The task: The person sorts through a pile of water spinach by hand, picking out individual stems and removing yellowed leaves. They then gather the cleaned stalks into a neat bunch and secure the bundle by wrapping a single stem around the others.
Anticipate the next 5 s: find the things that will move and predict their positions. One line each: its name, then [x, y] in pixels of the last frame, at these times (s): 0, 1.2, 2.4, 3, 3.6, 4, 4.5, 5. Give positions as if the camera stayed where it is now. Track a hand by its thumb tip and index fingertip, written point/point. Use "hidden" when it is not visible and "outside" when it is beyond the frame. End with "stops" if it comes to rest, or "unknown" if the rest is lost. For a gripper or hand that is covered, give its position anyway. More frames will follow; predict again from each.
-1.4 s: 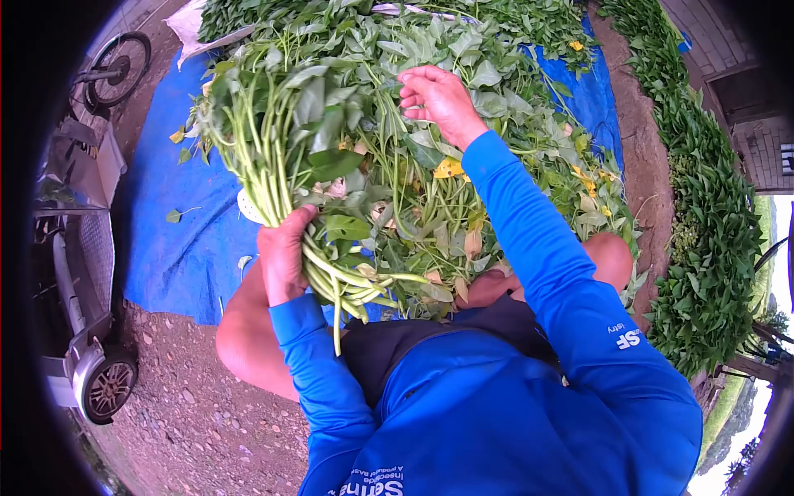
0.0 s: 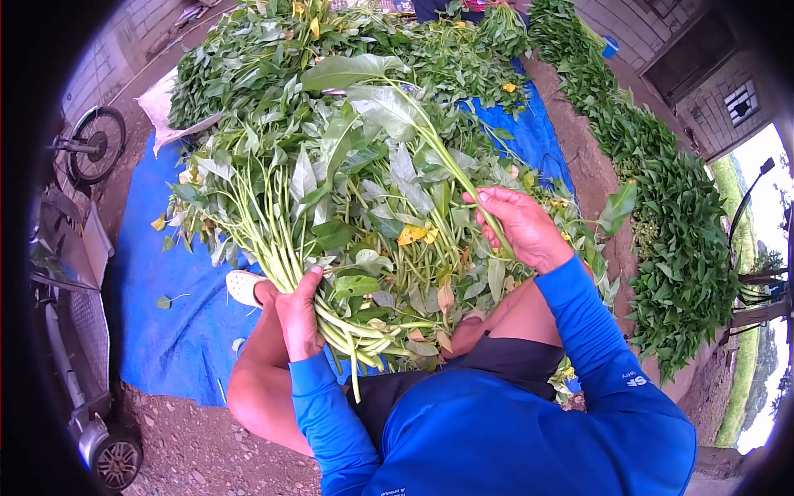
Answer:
bunch of water spinach: [283, 254] [346, 246] [382, 251] [345, 247] [333, 246] [278, 254] [315, 240] [324, 236]
water spinach stem: [440, 151] [476, 181] [396, 260] hidden hidden hidden hidden hidden
long curved water spinach stem: hidden hidden hidden hidden hidden hidden [449, 207] [539, 150]
left hand: [315, 270]/[309, 261] [375, 261]/[373, 258] [413, 266]/[406, 263] [376, 252]/[373, 251] [367, 253]/[351, 247] [318, 256]/[307, 255] [354, 255]/[338, 249] [362, 256]/[347, 246]
right hand: [483, 195]/[466, 200] [526, 202]/[513, 216] [427, 299]/[422, 307] [471, 288]/[470, 296] [414, 328]/[418, 314] [442, 240]/[444, 238] [456, 213]/[452, 221] [573, 162]/[560, 166]

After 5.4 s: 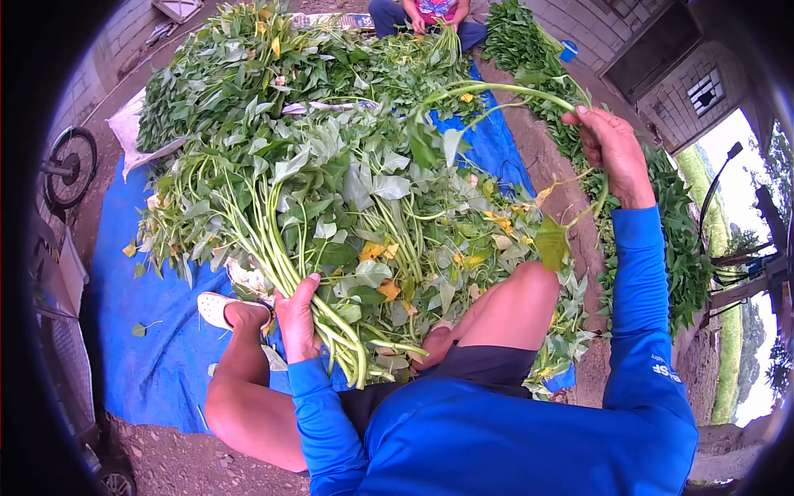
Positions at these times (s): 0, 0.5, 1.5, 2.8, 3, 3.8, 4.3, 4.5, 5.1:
bunch of water spinach: [278, 258] [295, 259] [322, 271] [280, 265] [280, 262] [253, 261] [239, 269] [245, 261] [245, 265]
long curved water spinach stem: [533, 93] [454, 151] [339, 279] hidden hidden hidden hidden hidden hidden
left hand: [315, 277]/[300, 266] [331, 271]/[323, 264] [353, 284]/[345, 278] [299, 272]/[304, 266] [302, 272]/[308, 265] [285, 272]/[287, 262] [269, 272]/[274, 267] [277, 267]/[281, 262] [280, 271]/[268, 266]
right hand: [578, 113]/[564, 127] [475, 183]/[466, 174] [370, 311]/[369, 308] [406, 310]/[397, 293] [405, 294]/[396, 291] [463, 278]/[451, 266] [460, 270]/[459, 264] [400, 244]/[418, 225] [385, 247]/[395, 237]

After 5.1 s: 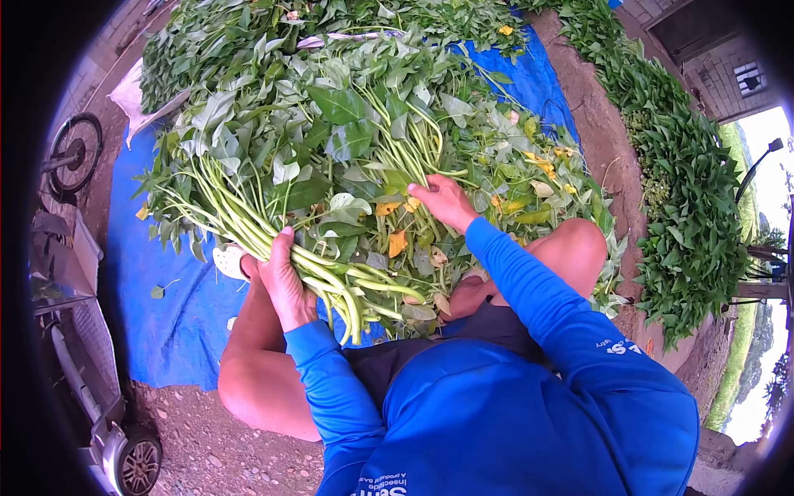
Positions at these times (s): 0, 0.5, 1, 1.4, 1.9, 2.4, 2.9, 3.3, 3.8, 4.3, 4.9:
bunch of water spinach: [248, 226] [258, 221] [264, 221] [265, 212] [293, 203] [335, 218] [314, 230] [262, 232] [272, 227] [258, 237] [265, 230]
water spinach stem: [409, 159] [449, 123] [460, 112] [476, 80] [399, 34] [360, 222] hidden hidden hidden hidden hidden
water spinach stem: hidden hidden hidden hidden hidden hidden hidden hidden [425, 157] [410, 157] [415, 120]
left hand: [288, 229]/[276, 222] [294, 231]/[293, 224] [299, 234]/[295, 227] [306, 233]/[300, 222] [342, 218]/[326, 206] [360, 230]/[370, 225] [348, 248]/[346, 245] [304, 238]/[305, 234] [315, 236]/[318, 236] [299, 244]/[304, 243] [309, 241]/[311, 239]
right hand: [413, 190]/[426, 177] [478, 134]/[468, 141] [508, 152]/[498, 139] [518, 131]/[514, 116] [466, 101]/[463, 71] [393, 258]/[393, 244] [379, 281]/[373, 269] [429, 195]/[433, 197] [435, 169]/[432, 162] [410, 194]/[420, 193] [439, 161]/[424, 141]

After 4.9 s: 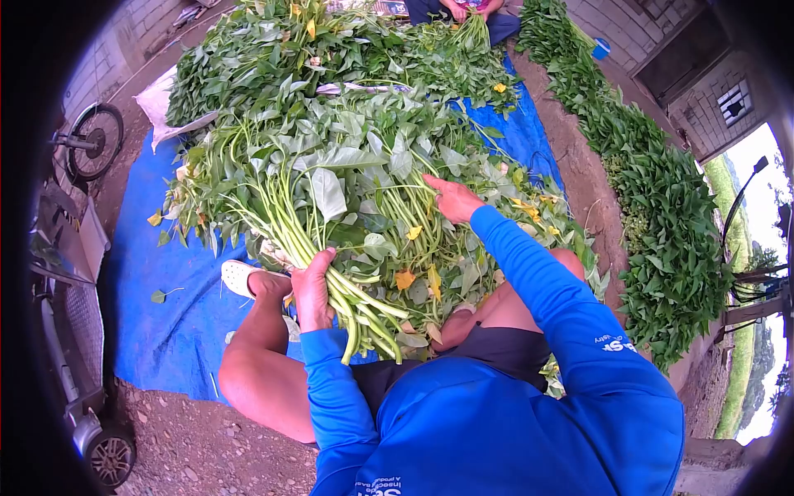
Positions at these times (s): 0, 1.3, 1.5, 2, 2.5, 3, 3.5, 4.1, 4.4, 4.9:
bunch of water spinach: [290, 236] [341, 233] [347, 239] [308, 231] [303, 215] [275, 228] [278, 230] [301, 229] [316, 219] [339, 227]
water spinach stem: [419, 164] [366, 228] hidden hidden hidden hidden hidden hidden hidden hidden
water spinach stem: hidden hidden hidden hidden hidden [412, 194] [448, 144] [439, 124] [440, 117] [360, 227]
left hand: [327, 250]/[328, 250] [375, 246]/[371, 240] [376, 250]/[374, 249] [338, 243]/[340, 241] [332, 232]/[334, 231] [307, 237]/[306, 235] [316, 240]/[307, 235] [341, 247]/[330, 237] [352, 235]/[342, 228] [363, 240]/[370, 238]
right hand: [437, 199]/[426, 182] [393, 262]/[392, 251] [395, 270]/[392, 258] [432, 238]/[426, 230] [429, 300]/[416, 292] [414, 212]/[415, 207] [449, 146]/[443, 148] [460, 157]/[459, 153] [458, 151]/[459, 149] [375, 244]/[371, 238]

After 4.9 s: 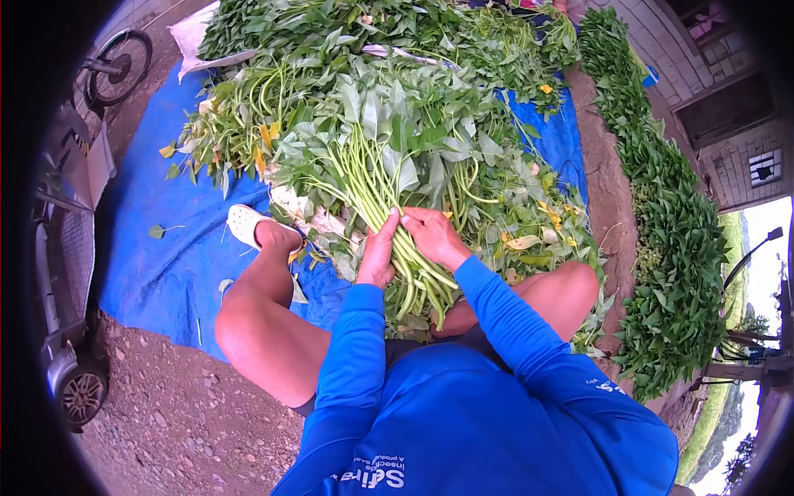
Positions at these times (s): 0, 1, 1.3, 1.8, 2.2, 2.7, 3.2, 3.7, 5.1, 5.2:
bunch of water spinach: [370, 192] [339, 177] [356, 169] [353, 142] [326, 141] [293, 150] [303, 166] [327, 168] [390, 193] [390, 192]
water spinach stem: hidden hidden hidden hidden hidden hidden [441, 171] [541, 90] [466, 138] [421, 187]
left hand: [393, 210]/[399, 210] [359, 202]/[363, 197] [358, 194]/[370, 188] [360, 158]/[365, 160] [340, 165]/[347, 162] [315, 167]/[317, 165] [333, 184]/[329, 179] [357, 190]/[356, 187] [420, 221]/[404, 215] [425, 221]/[412, 214]
right hand: [405, 217]/[401, 210] [466, 172]/[461, 168] [504, 221]/[497, 220] [467, 290]/[461, 282] [447, 285]/[430, 279] [519, 233]/[523, 226] [446, 192]/[448, 191] [559, 112]/[555, 111] [486, 188]/[487, 171] [447, 224]/[446, 208]

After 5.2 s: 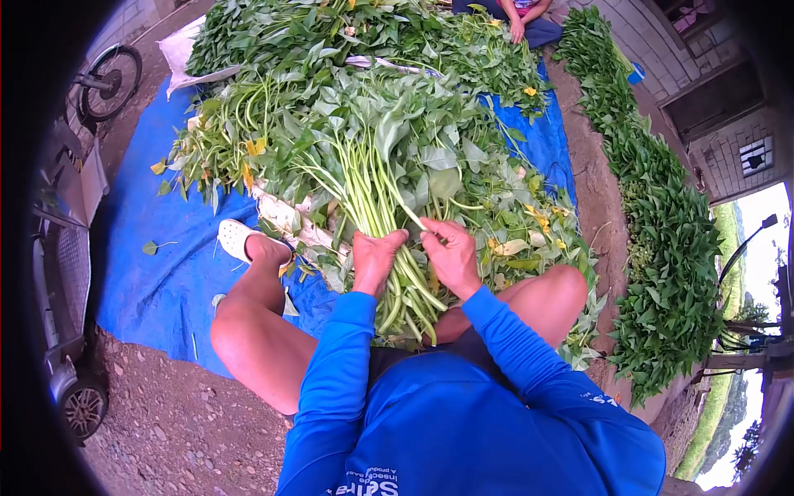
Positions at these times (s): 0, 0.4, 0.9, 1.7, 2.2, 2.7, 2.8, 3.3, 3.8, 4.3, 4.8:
bunch of water spinach: [370, 205] [372, 214] [344, 194] [309, 194] [322, 193] [345, 196] [345, 194] [368, 216] [366, 215] [374, 220] [351, 180]
water spinach stem: hidden hidden hidden [455, 156] [518, 115] [502, 85] [476, 102] [393, 221] hidden hidden hidden
left hand: [405, 232]/[392, 225] [400, 232]/[387, 228] [369, 225]/[353, 214] [342, 213]/[336, 209] [356, 223]/[348, 213] [380, 227]/[371, 216] [378, 224]/[365, 214] [395, 239]/[390, 229] [400, 240]/[377, 230] [402, 242]/[376, 232] [369, 209]/[370, 211]
right hand: [427, 234]/[425, 218] [408, 259]/[403, 250] [440, 278]/[438, 278] [474, 174]/[475, 175] [553, 155]/[550, 136] [538, 160]/[541, 148] [503, 175]/[510, 161] [412, 257]/[407, 259] [426, 262]/[415, 269] [409, 274]/[408, 274] [539, 260]/[523, 259]

